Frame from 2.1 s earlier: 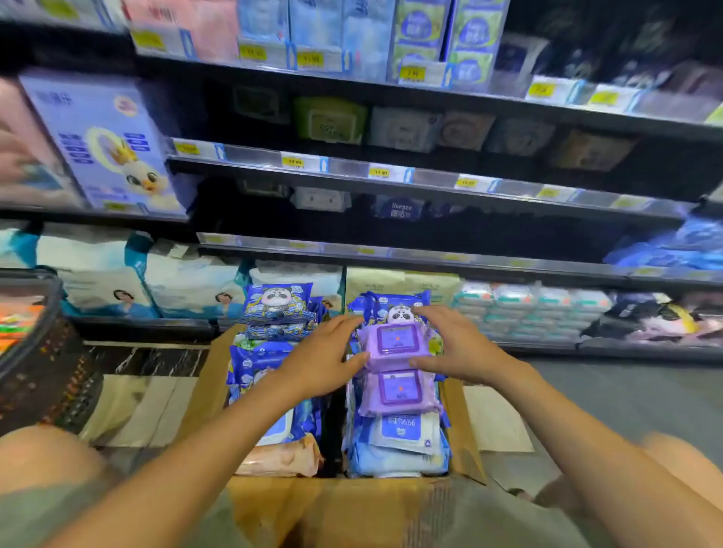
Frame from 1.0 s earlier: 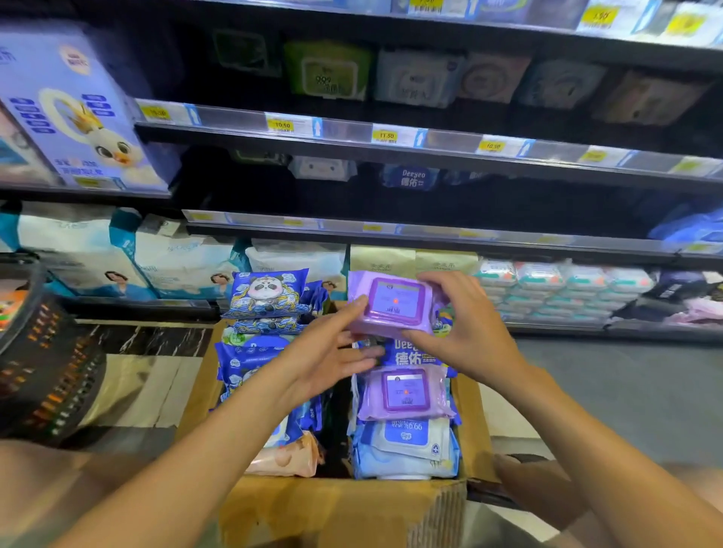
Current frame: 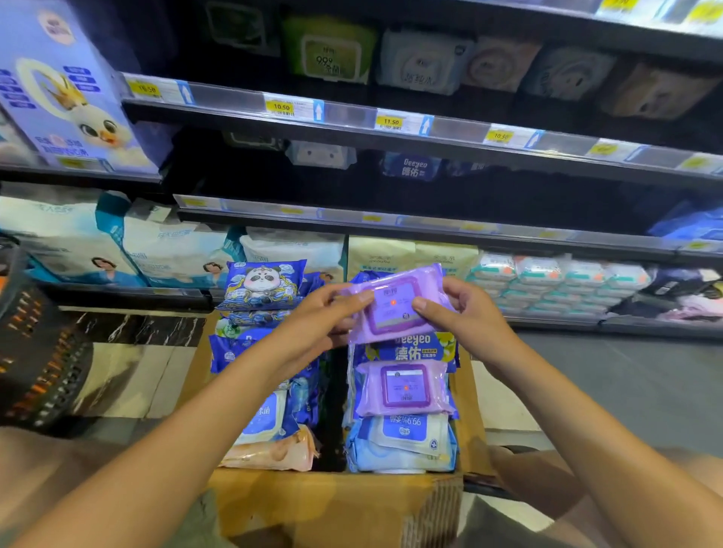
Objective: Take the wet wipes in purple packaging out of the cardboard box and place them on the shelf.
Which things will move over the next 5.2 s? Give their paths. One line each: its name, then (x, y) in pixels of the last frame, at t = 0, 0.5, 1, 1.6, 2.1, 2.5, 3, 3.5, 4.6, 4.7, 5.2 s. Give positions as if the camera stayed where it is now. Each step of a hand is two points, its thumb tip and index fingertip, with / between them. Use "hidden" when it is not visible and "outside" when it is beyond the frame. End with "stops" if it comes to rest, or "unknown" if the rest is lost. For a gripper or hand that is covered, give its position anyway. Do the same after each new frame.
purple wet wipes pack: (395, 304) (360, 307) (347, 289) (385, 205) (534, 108) (718, 13) outside outside outside outside outside
purple wet wipes pack: (404, 386) (397, 386) (400, 366) (489, 259) (666, 144) outside outside outside outside outside outside
left hand: (375, 296)/(367, 295) (347, 317)/(344, 305) (335, 298)/(330, 284) (372, 215)/(363, 203) (520, 116)/(498, 110) (713, 14)/(667, 10) outside outside outside outside outside
right hand: (416, 301)/(414, 291) (400, 399)/(399, 342) (396, 386)/(391, 337) (493, 244)/(479, 244) outside/(649, 137) outside outside outside outside outside outside

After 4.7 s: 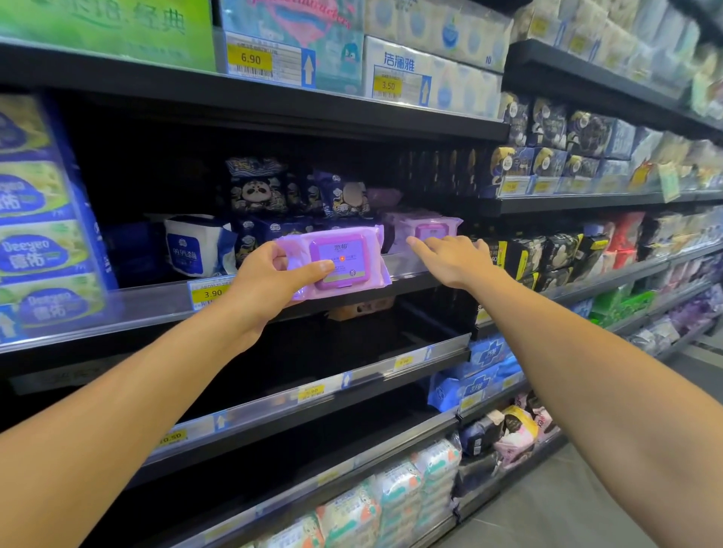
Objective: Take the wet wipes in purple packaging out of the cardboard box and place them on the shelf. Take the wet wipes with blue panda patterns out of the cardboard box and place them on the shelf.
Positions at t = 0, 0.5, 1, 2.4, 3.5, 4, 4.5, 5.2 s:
purple wet wipes pack: (338, 261) (339, 258) (408, 227) (438, 238) (441, 239) (441, 239) (441, 239) hidden
purple wet wipes pack: (427, 233) (427, 231) hidden (408, 226) (408, 226) (408, 226) (408, 226) hidden
left hand: (332, 259)/(309, 248) (337, 259)/(315, 247) (401, 221)/(354, 212) (421, 256)/(421, 236) (411, 275)/(411, 236) (272, 362)/(270, 287) outside outside
right hand: (415, 237)/(429, 255) (427, 225)/(425, 241) (450, 214)/(439, 217) (464, 249)/(465, 232) (451, 271)/(453, 245) (339, 341)/(343, 290) outside outside

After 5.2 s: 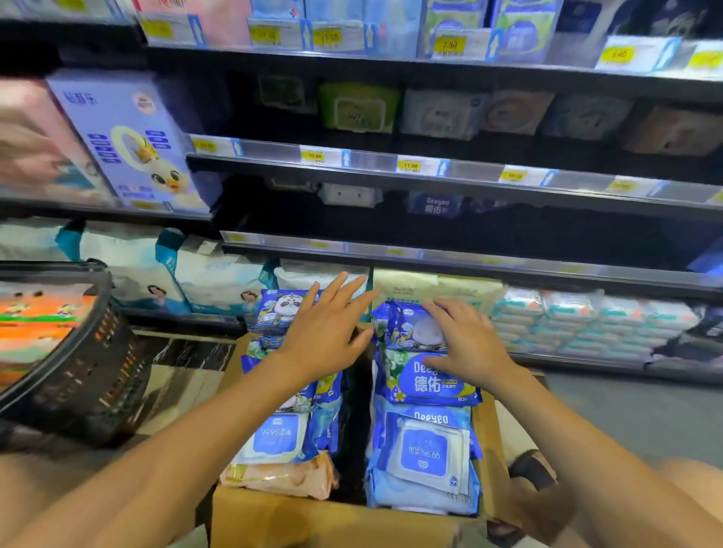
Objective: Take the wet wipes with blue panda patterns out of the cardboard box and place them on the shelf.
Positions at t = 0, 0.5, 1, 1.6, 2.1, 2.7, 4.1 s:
blue panda wet wipes pack: (420, 328) (420, 328) (420, 328) (423, 329) (432, 319) (489, 256) (663, 140)
blue panda wet wipes pack: (285, 307) (285, 307) (285, 307) (293, 310) (295, 291) (349, 214) (515, 106)
left hand: (371, 326)/(374, 287) (327, 299)/(328, 265) (298, 300)/(261, 286) (291, 316)/(267, 304) (288, 291)/(269, 276) (340, 224)/(328, 203) (494, 112)/(474, 84)
right hand: (420, 357)/(426, 296) (415, 346)/(420, 298) (416, 344)/(433, 286) (429, 345)/(435, 310) (434, 336)/(446, 303) (494, 278)/(509, 240) (666, 171)/(704, 108)

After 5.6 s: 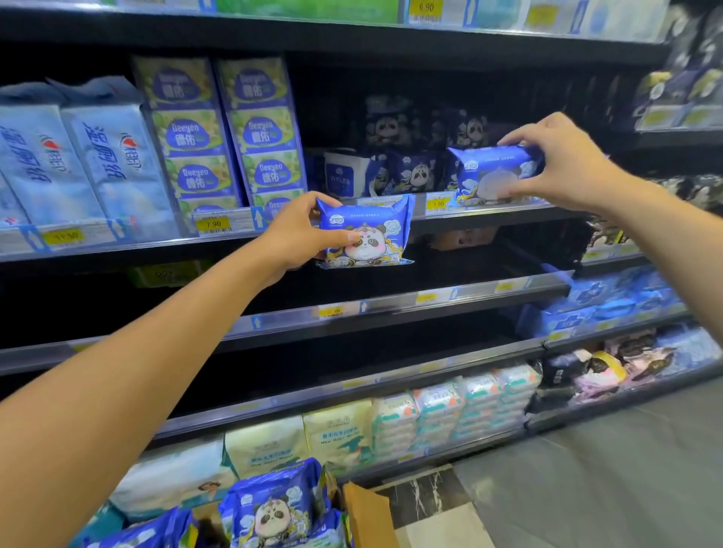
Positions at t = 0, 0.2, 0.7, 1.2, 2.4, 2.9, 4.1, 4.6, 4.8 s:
blue panda wet wipes pack: (495, 176) (487, 156) (478, 178) (476, 172) hidden hidden hidden hidden hidden
blue panda wet wipes pack: (365, 234) (363, 232) (359, 236) (359, 237) (476, 156) (498, 161) (497, 183) stops
left hand: (360, 235)/(340, 211) (356, 234)/(338, 211) (353, 236)/(337, 213) (350, 238)/(336, 214) (471, 162)/(446, 138) (480, 166)/(471, 146) (475, 187)/(466, 163) (431, 232)/(428, 175) (391, 282)/(390, 221)
right hand: (502, 202)/(503, 151) (496, 173)/(499, 129) (492, 181)/(494, 155) (468, 174)/(471, 185) (496, 156)/(492, 151) (513, 163)/(519, 150) (515, 197)/(533, 202) (479, 235)/(491, 198) (435, 275)/(443, 233)

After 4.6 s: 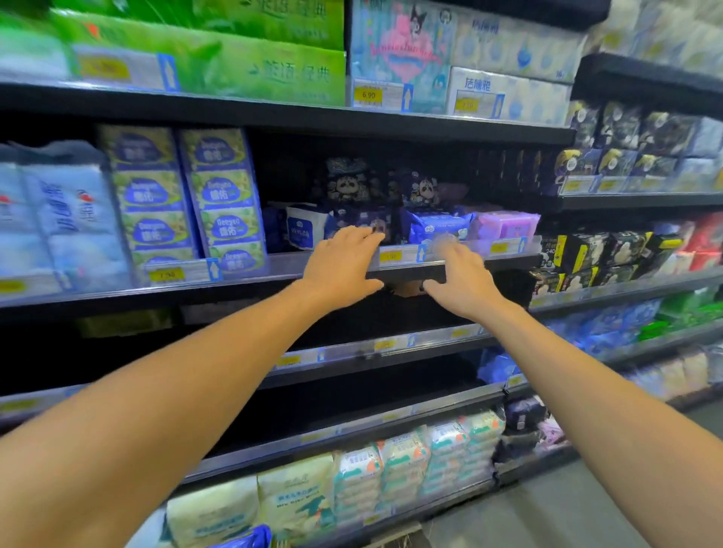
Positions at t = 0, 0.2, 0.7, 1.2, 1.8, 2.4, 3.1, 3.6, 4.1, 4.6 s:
blue panda wet wipes pack: hidden hidden outside outside outside outside outside (182, 403) (325, 263) (367, 212)
blue panda wet wipes pack: outside outside outside outside outside outside (232, 526) (314, 378) (408, 337) (422, 337)
left hand: (382, 282)/(379, 230) (343, 330)/(342, 272) (156, 535)/(162, 454) outside outside outside outside (150, 427)/(160, 383) (319, 273)/(313, 249) (367, 217)/(355, 193)
right hand: (427, 284)/(438, 250) (385, 323)/(394, 283) (250, 506)/(259, 443) outside outside/(213, 530) outside outside/(228, 514) (310, 401)/(335, 343) (411, 349)/(444, 311) (427, 348)/(460, 317)

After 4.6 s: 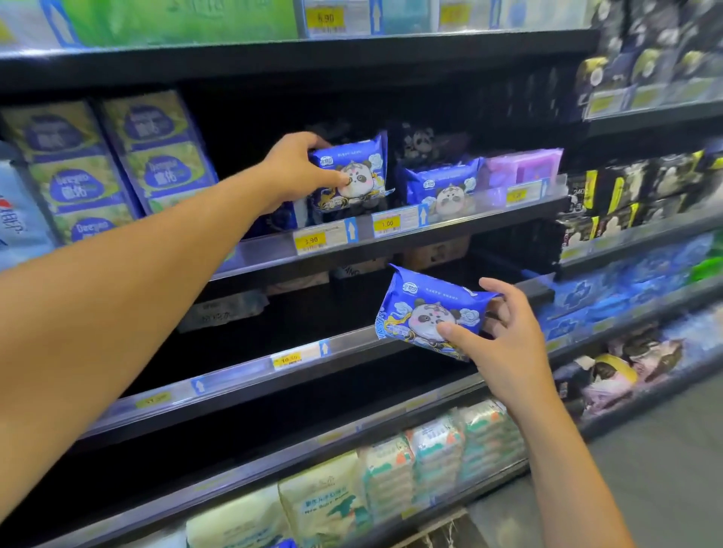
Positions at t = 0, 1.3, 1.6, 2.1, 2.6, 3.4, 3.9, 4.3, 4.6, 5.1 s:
blue panda wet wipes pack: (349, 175) (368, 196) (364, 199) hidden hidden hidden hidden hidden hidden hidden
blue panda wet wipes pack: (434, 314) (429, 311) (419, 316) (375, 208) (371, 188) (369, 202) (369, 202) (369, 202) hidden hidden
left hand: (348, 181)/(331, 155) (369, 192)/(370, 174) (418, 318)/(429, 274) (370, 217)/(365, 194) (370, 195)/(359, 178) (356, 214)/(350, 174) (213, 390)/(218, 329) outside outside outside
right hand: (440, 327)/(476, 283) (435, 322)/(474, 277) (422, 331)/(462, 273) (448, 306)/(484, 264) (453, 305)/(484, 268) (399, 335)/(415, 292) (292, 442)/(296, 388) outside outside outside

